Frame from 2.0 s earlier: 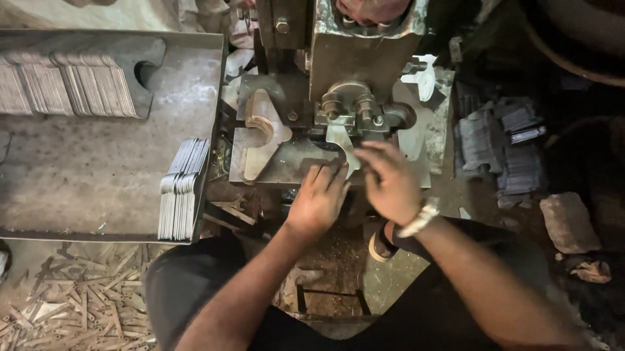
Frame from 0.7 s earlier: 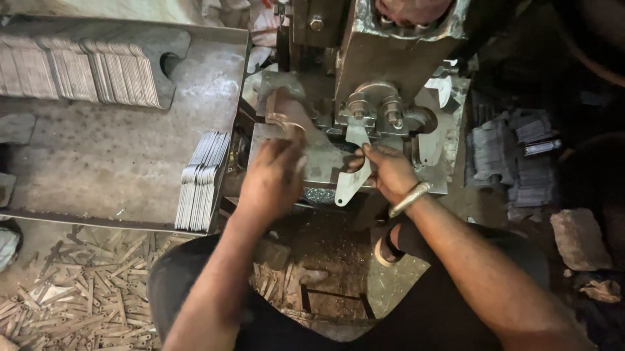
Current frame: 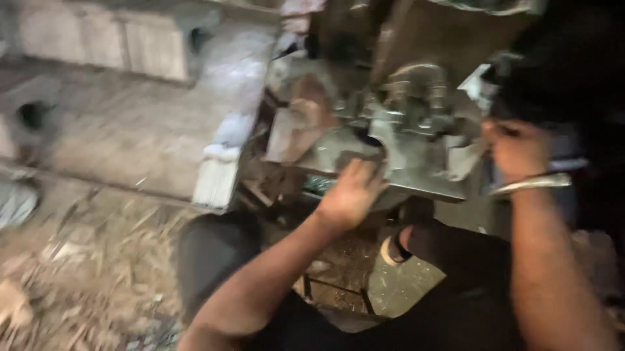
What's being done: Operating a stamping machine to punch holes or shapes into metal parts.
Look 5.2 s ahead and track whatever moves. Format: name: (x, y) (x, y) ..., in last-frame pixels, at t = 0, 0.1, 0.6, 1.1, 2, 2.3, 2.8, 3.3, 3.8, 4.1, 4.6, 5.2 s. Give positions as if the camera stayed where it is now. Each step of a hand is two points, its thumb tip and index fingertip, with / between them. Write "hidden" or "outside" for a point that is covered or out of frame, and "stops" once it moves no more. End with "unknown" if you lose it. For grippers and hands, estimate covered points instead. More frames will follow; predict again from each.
notched metal plate: (471, 151) hidden hidden hidden (441, 148) (441, 148) (441, 148) hidden hidden hidden hidden hidden
notched metal plate: (389, 148) (386, 143) hidden hidden (368, 176) (362, 175) (357, 172) (440, 166) (439, 154) (439, 146) stops
notched metal plate: (311, 115) (311, 115) (311, 115) (311, 115) (311, 115) (311, 115) (340, 159) (371, 156) (366, 156) (362, 149) (358, 189) (356, 169)
right hand: (483, 124)/(489, 125) (476, 112)/(483, 110) unknown

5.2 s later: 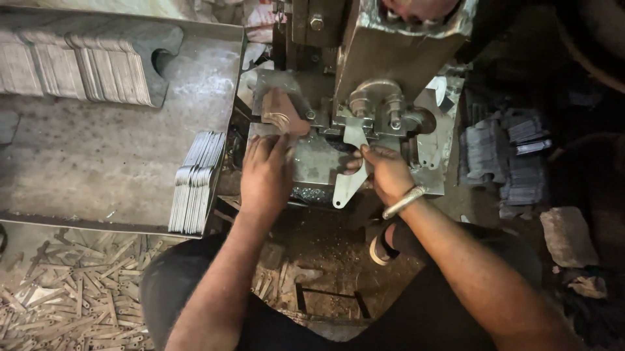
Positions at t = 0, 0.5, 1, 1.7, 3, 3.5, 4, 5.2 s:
notched metal plate: (356, 164) (373, 176) (441, 132) (441, 132) (441, 132) hidden hidden hidden
notched metal plate: (291, 119) (362, 158) (369, 154) (363, 142) (356, 163) (442, 136) (442, 127) (442, 127)
notched metal plate: hidden (291, 132) (291, 132) (291, 132) (344, 155) (370, 152) (373, 149) (357, 161)
left hand: (290, 156)/(287, 136) (353, 199)/(356, 181) (365, 195)/(364, 176) (364, 192)/(364, 174) (326, 186)/(330, 166) (364, 192)/(363, 168) (365, 193)/(364, 168) (286, 156)/(284, 135)
right hand: (363, 146)/(356, 153) (385, 161)/(380, 164) (448, 117)/(454, 113) (372, 185)/(362, 157) (369, 151)/(363, 153) (455, 122)/(458, 119) (416, 150)/(414, 142) (364, 145)/(356, 152)

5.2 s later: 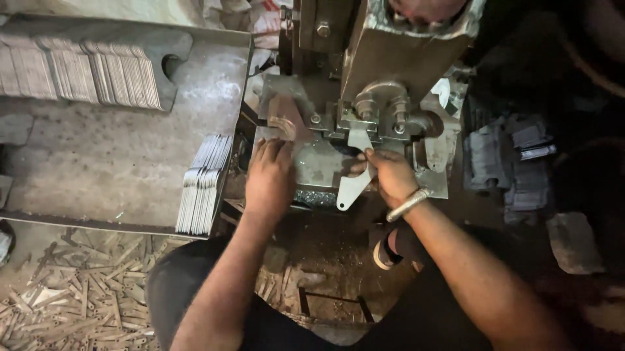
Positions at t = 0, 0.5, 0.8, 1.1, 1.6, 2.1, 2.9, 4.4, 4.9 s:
notched metal plate: (361, 166) (364, 170) (429, 163) (455, 143) (457, 133) (457, 133) (457, 133) hidden hidden
notched metal plate: (293, 123) (293, 123) (359, 156) (377, 156) (373, 153) (363, 184) (366, 166) (445, 134) (445, 134)
notched metal plate: hidden hidden (295, 132) (295, 132) (295, 132) (295, 132) (302, 125) (370, 150) (358, 193)
left hand: (291, 159)/(289, 139) (296, 162)/(296, 142) (347, 196)/(351, 177) (369, 193)/(370, 169) (367, 195)/(368, 171) (329, 179)/(322, 147) (303, 164)/(307, 141) (366, 194)/(367, 171) (320, 171)/(312, 142)
right hand: (368, 150)/(360, 156) (373, 157)/(368, 158) (431, 149)/(429, 149) (460, 126)/(460, 128) (423, 146)/(421, 136) (365, 178)/(358, 167) (369, 148)/(362, 155) (454, 105)/(457, 104) (361, 181)/(356, 174)

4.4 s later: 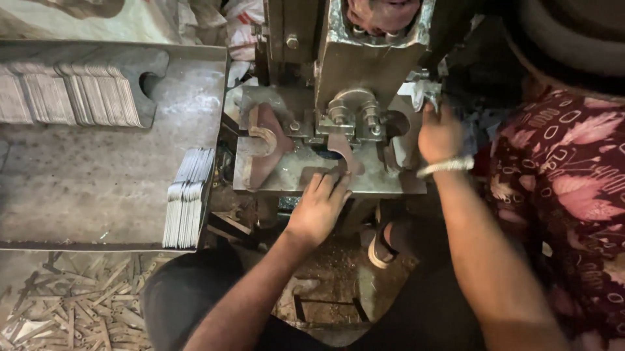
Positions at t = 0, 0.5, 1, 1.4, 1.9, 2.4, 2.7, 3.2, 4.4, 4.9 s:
notched metal plate: (347, 156) (338, 197) (343, 183) (346, 176) (344, 176) (399, 169) (411, 139) (414, 130) stops
notched metal plate: (273, 142) (273, 142) (273, 142) (273, 142) (280, 142) (345, 160) (347, 157) (347, 155) (341, 173) (362, 179)
notched metal plate: hidden hidden hidden hidden hidden (274, 141) (274, 141) (274, 141) (274, 141) (345, 164)
left hand: (348, 198)/(347, 176) (299, 178)/(290, 151) (279, 172)/(271, 152) (280, 173)/(274, 154) (288, 176)/(286, 157) (344, 198)/(344, 181) (349, 196)/(346, 175) (349, 197)/(347, 174) (276, 166)/(272, 151) (336, 198)/(339, 179)
right hand: (423, 110)/(426, 108) (341, 185)/(336, 179) (351, 170)/(345, 178) (354, 161)/(348, 168) (352, 159)/(347, 165) (401, 154)/(406, 152) (419, 120)/(423, 119) (374, 162)/(362, 149) (348, 154)/(342, 163) (372, 162)/(369, 166)

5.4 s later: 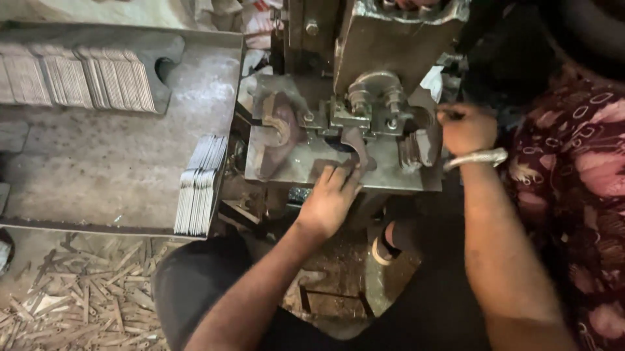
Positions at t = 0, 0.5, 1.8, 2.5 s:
notched metal plate: (359, 151) (357, 145) (357, 165) (431, 133)
notched metal plate: (287, 133) (287, 133) (287, 133) (362, 152)
left hand: (359, 192)/(360, 170) (363, 193)/(363, 170) (290, 167)/(286, 146) (359, 191)/(361, 170)
right hand: (442, 113)/(446, 109) (381, 172)/(364, 159) (365, 151)/(357, 159) (442, 123)/(440, 122)

